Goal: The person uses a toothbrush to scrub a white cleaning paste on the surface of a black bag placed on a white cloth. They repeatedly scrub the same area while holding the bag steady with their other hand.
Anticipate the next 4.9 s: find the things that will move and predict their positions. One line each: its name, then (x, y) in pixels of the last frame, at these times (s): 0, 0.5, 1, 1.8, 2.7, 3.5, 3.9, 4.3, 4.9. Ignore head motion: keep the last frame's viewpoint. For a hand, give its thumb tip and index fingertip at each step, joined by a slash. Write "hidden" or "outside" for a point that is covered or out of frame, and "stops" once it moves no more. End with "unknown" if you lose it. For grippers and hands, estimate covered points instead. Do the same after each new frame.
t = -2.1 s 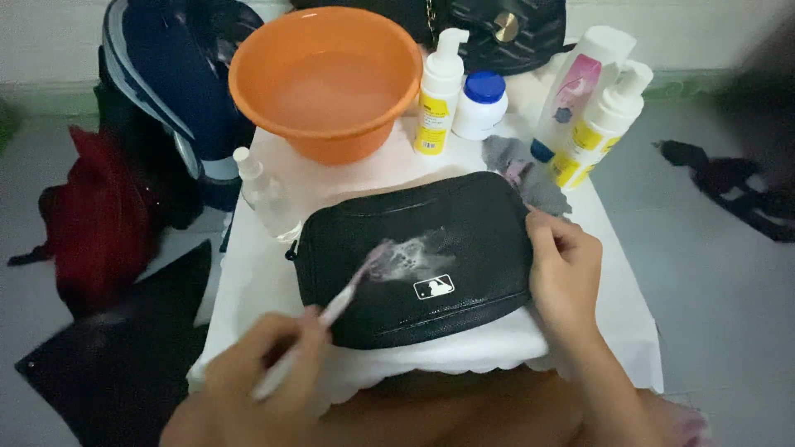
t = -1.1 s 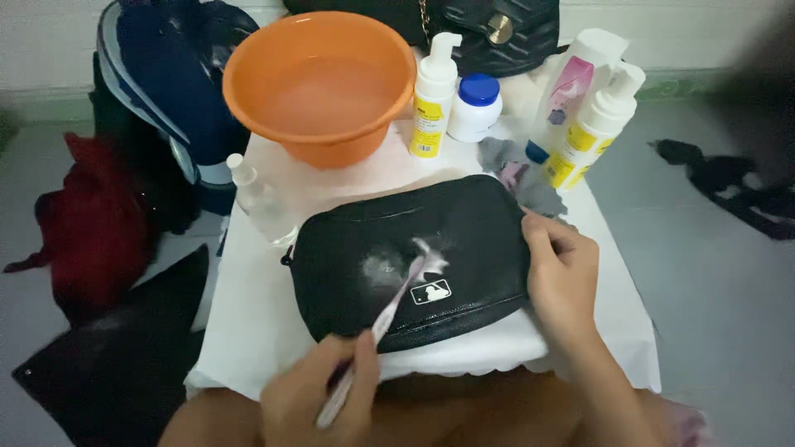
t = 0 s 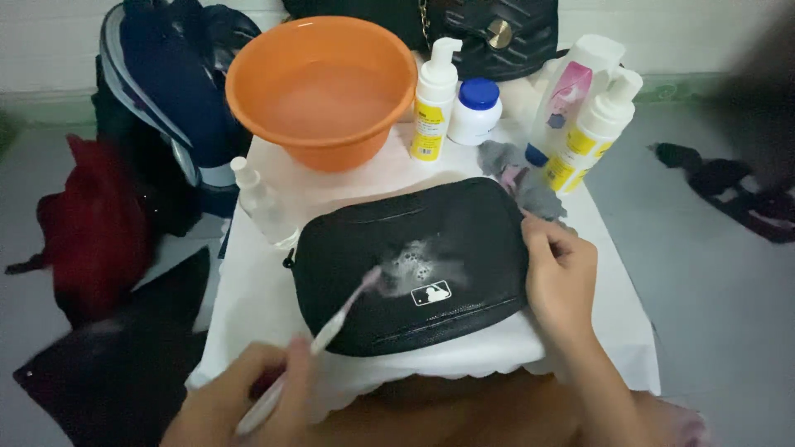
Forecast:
pink and white toothbrush: (322, 339) (322, 333) (354, 315) (311, 318) (349, 317) (348, 342) (359, 342) (407, 365) (408, 329)
left hand: (358, 339)/(349, 348) (307, 346)/(303, 360) (341, 336)/(338, 351) (295, 328)/(291, 350) (332, 344)/(327, 353) (336, 354)/(336, 351) (341, 361)/(340, 359) (391, 378)/(387, 366) (412, 348)/(405, 336)

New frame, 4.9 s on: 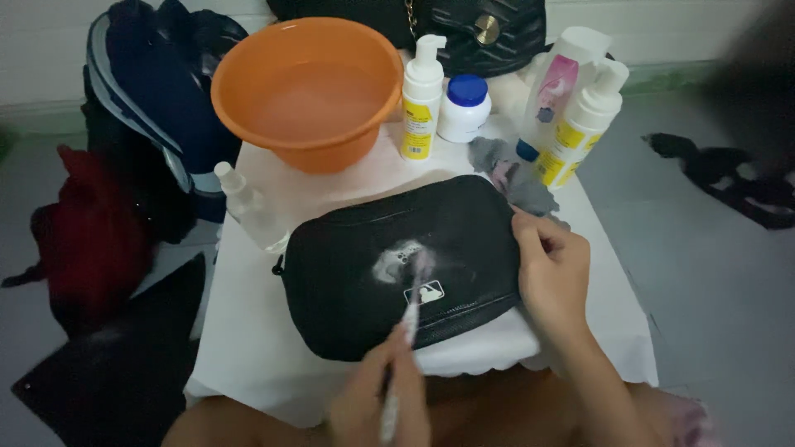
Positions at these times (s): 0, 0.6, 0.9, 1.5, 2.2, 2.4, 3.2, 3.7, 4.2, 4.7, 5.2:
pink and white toothbrush: (407, 329) (421, 332) (425, 333) (434, 335) (365, 348) (420, 344) (350, 328) (327, 324) (326, 340) (330, 351) (325, 335)

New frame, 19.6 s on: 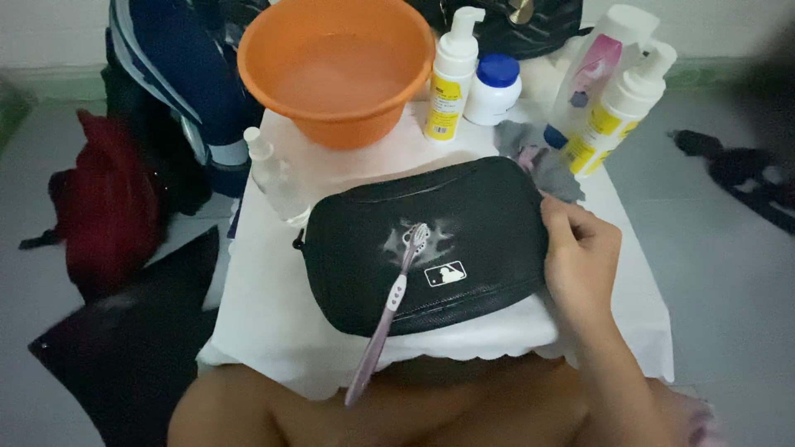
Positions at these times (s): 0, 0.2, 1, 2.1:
pink and white toothbrush: (391, 304) (391, 304) (367, 309) (330, 282)
right hand: (550, 202)/(537, 207) (551, 201)/(537, 207) (548, 200)/(538, 198) (528, 200)/(537, 199)

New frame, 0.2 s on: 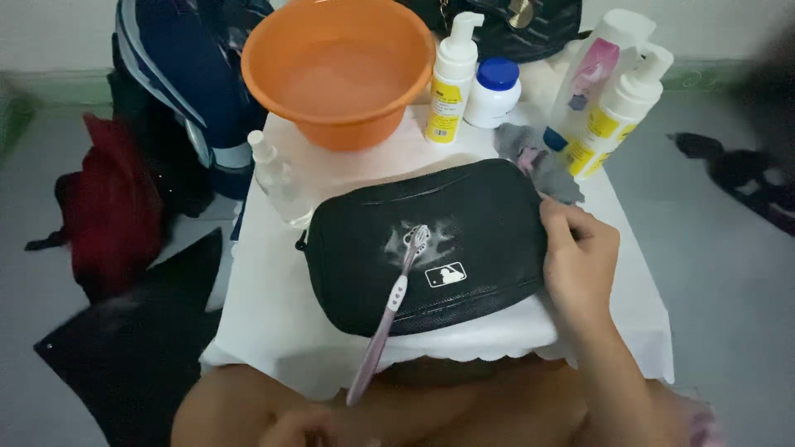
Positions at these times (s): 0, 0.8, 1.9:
pink and white toothbrush: (393, 304) (368, 311) (331, 284)
left hand: (354, 438)/(332, 422) (359, 343)/(356, 321) (306, 294)/(321, 292)
right hand: (548, 205)/(535, 211) (545, 204)/(535, 202) (525, 204)/(534, 203)

